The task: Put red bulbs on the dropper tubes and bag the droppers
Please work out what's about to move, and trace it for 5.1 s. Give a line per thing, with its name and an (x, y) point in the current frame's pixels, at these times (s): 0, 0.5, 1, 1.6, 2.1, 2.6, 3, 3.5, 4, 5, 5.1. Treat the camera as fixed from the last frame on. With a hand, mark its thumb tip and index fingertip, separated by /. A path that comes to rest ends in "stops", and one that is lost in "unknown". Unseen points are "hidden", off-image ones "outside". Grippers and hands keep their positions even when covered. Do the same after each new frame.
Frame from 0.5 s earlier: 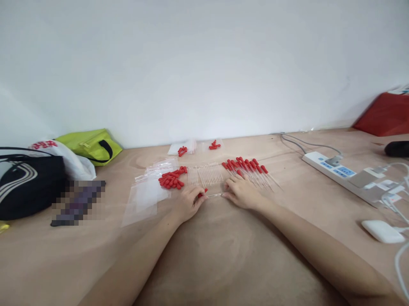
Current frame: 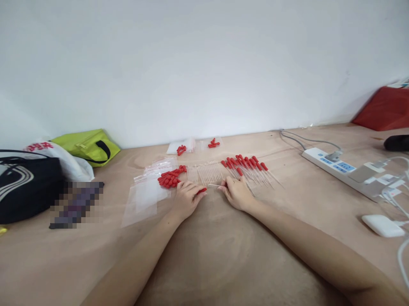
red rubber bulb: (203, 190) (204, 191) (207, 196) (208, 199) (207, 192) hidden hidden hidden hidden hidden hidden
clear dropper tube: (215, 186) (213, 191) (215, 195) (215, 197) (216, 192) (249, 184) hidden hidden hidden hidden hidden
red rubber bulb: hidden hidden hidden hidden hidden hidden hidden (181, 184) (207, 188) (209, 190) (209, 191)
clear dropper tube: hidden hidden hidden hidden hidden hidden hidden hidden (226, 175) (218, 190) (219, 191)
left hand: (207, 192)/(206, 190) (206, 192)/(207, 193) (209, 197)/(209, 200) (211, 199)/(210, 200) (207, 192)/(207, 188) (186, 182)/(184, 179) (185, 182)/(184, 181) (186, 182)/(179, 183) (203, 190)/(200, 188) (209, 190)/(212, 191) (210, 191)/(212, 193)
right hand: (220, 187)/(223, 189) (218, 192)/(221, 193) (219, 193)/(221, 197) (217, 196)/(218, 200) (219, 191)/(221, 193) (240, 166)/(243, 166) (226, 168)/(226, 170) (222, 169)/(224, 170) (232, 178)/(227, 176) (226, 192)/(222, 192) (226, 192)/(222, 193)

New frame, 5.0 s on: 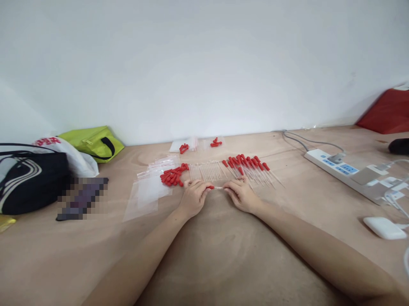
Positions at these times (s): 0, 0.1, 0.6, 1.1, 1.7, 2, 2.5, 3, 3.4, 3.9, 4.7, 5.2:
red rubber bulb: (210, 188) (211, 189) (211, 193) (210, 195) (242, 160) hidden hidden hidden hidden hidden hidden hidden
clear dropper tube: (220, 188) (220, 189) (220, 192) (219, 193) (250, 183) hidden hidden hidden hidden hidden hidden hidden
red rubber bulb: hidden hidden hidden hidden hidden hidden hidden (198, 182) (208, 186) (208, 187) (208, 194) (208, 194)
clear dropper tube: hidden hidden hidden hidden hidden hidden hidden hidden (220, 184) (216, 186) (215, 192) (215, 192)
left hand: (210, 188)/(213, 189) (211, 189)/(213, 191) (213, 192)/(214, 195) (214, 195)/(214, 196) (193, 181)/(188, 174) (186, 181)/(181, 178) (181, 181)/(178, 177) (197, 184)/(198, 182) (208, 188)/(210, 185) (210, 188)/(211, 188) (210, 193)/(209, 196) (210, 194)/(210, 196)
right hand: (227, 190)/(223, 191) (227, 190)/(223, 191) (227, 193)/(223, 194) (224, 193)/(222, 196) (242, 165)/(242, 168) (248, 164)/(250, 165) (223, 167)/(226, 167) (230, 167)/(227, 165) (232, 186)/(225, 184) (227, 188)/(218, 185) (222, 191)/(218, 193) (224, 191)/(219, 194)

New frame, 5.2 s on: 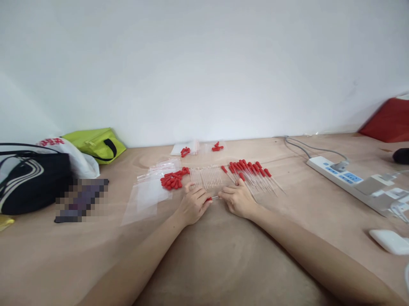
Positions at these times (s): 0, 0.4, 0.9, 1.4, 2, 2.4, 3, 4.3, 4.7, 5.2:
red rubber bulb: (209, 199) (210, 201) (208, 195) (232, 165) hidden hidden hidden hidden hidden hidden
red rubber bulb: hidden hidden hidden hidden (200, 192) (203, 194) (203, 196) (206, 202) (227, 169) hidden
clear dropper tube: hidden hidden hidden hidden hidden (220, 184) (215, 195) (214, 202) (232, 177) hidden
left hand: (211, 200)/(210, 201) (212, 201)/(211, 203) (209, 196)/(208, 191) (181, 173)/(185, 170) (200, 195)/(198, 195) (202, 197)/(206, 192) (206, 198)/(208, 196) (209, 203)/(210, 204) (184, 183)/(181, 176) (183, 185)/(177, 183)
right hand: (224, 197)/(220, 199) (221, 199)/(220, 202) (219, 197)/(222, 201) (232, 170)/(235, 172) (222, 175)/(221, 174) (228, 187)/(222, 184) (226, 198)/(220, 197) (219, 203)/(220, 205) (233, 176)/(233, 179) (225, 173)/(227, 173)

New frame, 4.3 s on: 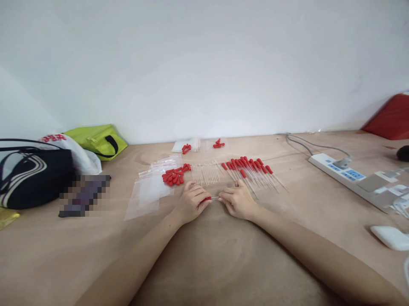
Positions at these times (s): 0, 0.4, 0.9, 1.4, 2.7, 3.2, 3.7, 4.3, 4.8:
red rubber bulb: (208, 198) (228, 166) hidden hidden hidden hidden hidden hidden hidden
clear dropper tube: (215, 198) (233, 173) hidden hidden hidden hidden hidden hidden hidden
red rubber bulb: hidden hidden hidden (196, 182) (206, 192) (208, 196) (209, 200) stops
clear dropper tube: hidden hidden hidden hidden (220, 191) (218, 195) (219, 198) stops
left hand: (211, 199)/(211, 200) (186, 179)/(183, 172) (184, 181)/(179, 179) (195, 185)/(192, 184) (206, 193)/(210, 192) (210, 196)/(211, 198) (213, 201)/(212, 202) stops
right hand: (220, 198)/(221, 201) (235, 173)/(234, 176) (226, 170)/(228, 170) (225, 167)/(224, 167) (236, 195)/(224, 192) (228, 196)/(222, 194) (229, 197)/(225, 198) (227, 198)/(226, 201) (226, 199)/(225, 202)

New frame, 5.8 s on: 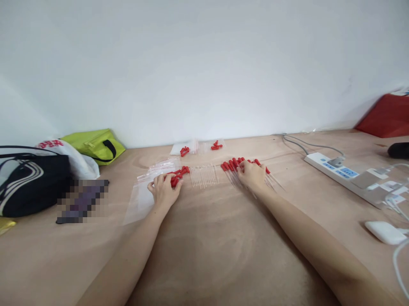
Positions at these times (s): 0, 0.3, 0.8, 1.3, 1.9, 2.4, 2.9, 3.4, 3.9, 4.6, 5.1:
red rubber bulb: hidden hidden (181, 182) (205, 198) (207, 196) (210, 200) (210, 203) (210, 204) (243, 162) hidden hidden
clear dropper tube: hidden hidden hidden (215, 177) (218, 193) (218, 198) (219, 200) (218, 203) (251, 186) hidden hidden
stack of clear zip bags: (146, 193) (146, 193) (146, 193) (146, 193) (146, 193) (146, 193) (146, 193) (146, 193) (146, 193) (150, 190) (155, 190)
left hand: (181, 180)/(176, 177) (184, 182)/(175, 179) (182, 182)/(178, 185) (205, 200)/(204, 197) (209, 196)/(209, 197) (212, 200)/(212, 203) (214, 204)/(213, 206) (214, 204)/(214, 205) (181, 180)/(176, 177) (183, 184)/(181, 181) (193, 185)/(188, 178)
right hand: (240, 167)/(241, 167) (236, 168)/(239, 168) (218, 173)/(221, 176) (226, 180)/(224, 182) (230, 195)/(223, 194) (226, 198)/(220, 198) (226, 200)/(224, 202) (221, 202)/(221, 204) (242, 167)/(242, 170) (219, 170)/(220, 172) (219, 172)/(221, 172)

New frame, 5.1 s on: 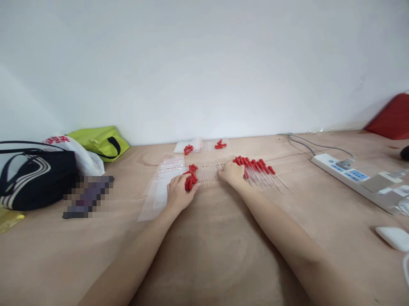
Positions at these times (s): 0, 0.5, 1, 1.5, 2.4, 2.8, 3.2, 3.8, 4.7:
red rubber bulb: hidden hidden (207, 182) (206, 188) (215, 201) (213, 198) (210, 203) (214, 202) hidden
clear dropper tube: hidden (233, 169) (235, 179) (226, 187) (224, 198) (223, 197) (221, 200) (221, 200) hidden
left hand: (196, 183)/(192, 177) (198, 166)/(195, 167) (205, 177)/(206, 181) (210, 192)/(210, 183) (216, 201)/(219, 202) (216, 200)/(217, 201) (218, 204)/(217, 204) (218, 204)/(218, 203) (205, 188)/(201, 181)
right hand: (223, 171)/(225, 171) (238, 175)/(238, 177) (246, 184)/(239, 183) (235, 189)/(231, 189) (231, 197)/(228, 197) (231, 198)/(228, 199) (229, 201)/(227, 204) (225, 202)/(227, 204) (226, 172)/(230, 173)

